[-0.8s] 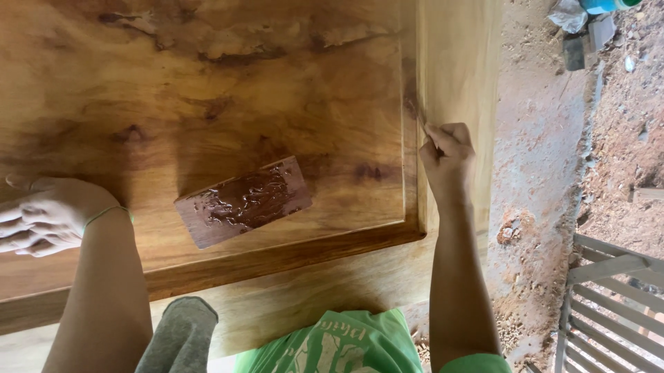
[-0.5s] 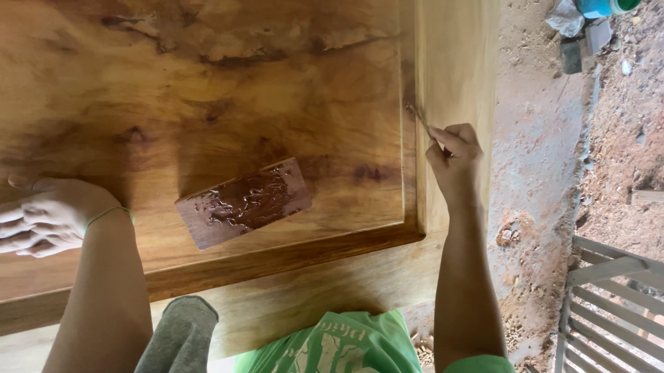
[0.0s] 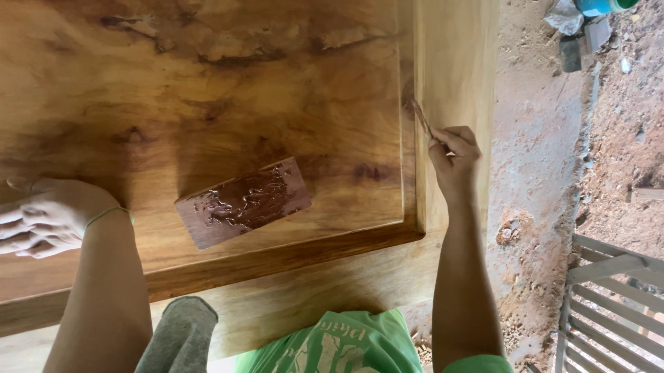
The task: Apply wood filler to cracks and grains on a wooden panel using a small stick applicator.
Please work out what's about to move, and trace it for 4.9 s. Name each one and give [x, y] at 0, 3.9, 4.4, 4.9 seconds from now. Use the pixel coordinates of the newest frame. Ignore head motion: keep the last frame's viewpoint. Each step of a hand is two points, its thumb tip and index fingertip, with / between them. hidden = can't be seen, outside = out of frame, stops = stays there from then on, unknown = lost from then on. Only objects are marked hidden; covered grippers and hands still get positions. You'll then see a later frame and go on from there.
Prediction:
small wooden stick applicator: [428, 128] outside outside outside
right hand: [431, 143]/[431, 131] outside outside outside

